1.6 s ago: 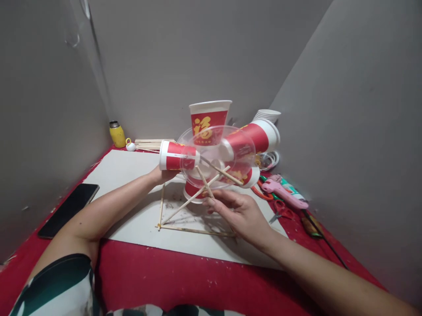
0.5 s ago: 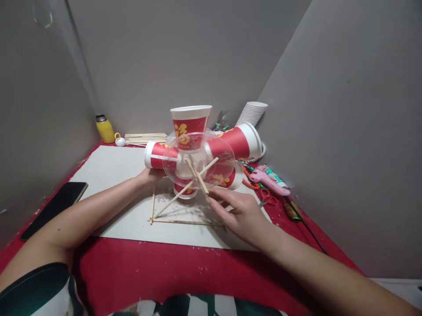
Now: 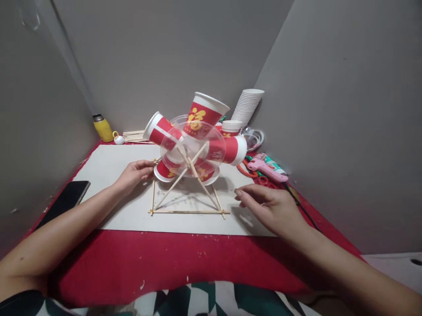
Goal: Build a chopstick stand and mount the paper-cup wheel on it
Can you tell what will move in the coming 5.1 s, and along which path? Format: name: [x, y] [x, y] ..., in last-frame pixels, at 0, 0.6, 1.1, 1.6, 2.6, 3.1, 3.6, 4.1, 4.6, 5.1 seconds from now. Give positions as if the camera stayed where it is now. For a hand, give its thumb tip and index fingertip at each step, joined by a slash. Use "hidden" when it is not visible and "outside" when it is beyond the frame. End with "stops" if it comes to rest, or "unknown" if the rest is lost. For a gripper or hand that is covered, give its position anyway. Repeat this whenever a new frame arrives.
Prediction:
left hand: [157, 170]/[157, 167] [163, 182]/[164, 186] [170, 197]/[171, 198] [171, 205]/[169, 207] [172, 209]/[171, 207] [161, 206]/[168, 197] [154, 185]/[155, 184] [149, 176]/[147, 178] [150, 175]/[144, 188] [147, 176]/[144, 187]
right hand: [237, 193]/[236, 200] [219, 196]/[216, 199] [208, 199]/[207, 203] [209, 201]/[206, 205] [210, 202]/[207, 205] [211, 203]/[210, 206] [211, 203]/[207, 202] [217, 202]/[212, 201] [226, 187]/[230, 197] [220, 186]/[219, 193]

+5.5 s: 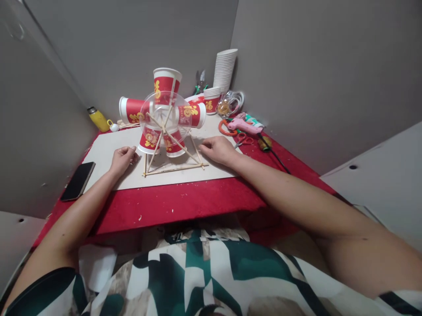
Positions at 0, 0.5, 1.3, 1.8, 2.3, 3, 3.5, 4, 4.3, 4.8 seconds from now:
red paper-cup wheel: [163, 117] [163, 117] [163, 117] [163, 117] [163, 117] [163, 117] [163, 117] [163, 117] [166, 110] [166, 108]
left hand: [136, 147]/[135, 158] [138, 150]/[136, 154] [131, 148]/[133, 159] [132, 157]/[133, 155] [136, 158]/[137, 157] [134, 156]/[135, 156] [133, 150]/[133, 151] [135, 132]/[132, 127] [152, 129]/[149, 123] [147, 133]/[146, 132]

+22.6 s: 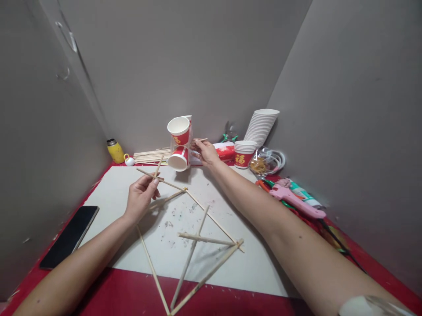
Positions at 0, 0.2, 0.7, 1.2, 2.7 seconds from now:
red paper-cup wheel: [183, 143] [178, 143] [157, 144] [145, 147] [145, 152]
chopstick stand: [185, 230] [184, 230] [182, 231] [180, 231] [196, 225]
left hand: [160, 178]/[161, 176] [161, 179]/[163, 178] [164, 181]/[165, 181] [163, 181]/[164, 183] [190, 170]/[188, 172]
right hand: [193, 137]/[195, 141] [188, 137]/[190, 141] [168, 140]/[170, 144] [155, 144]/[154, 147] [194, 187]/[187, 186]

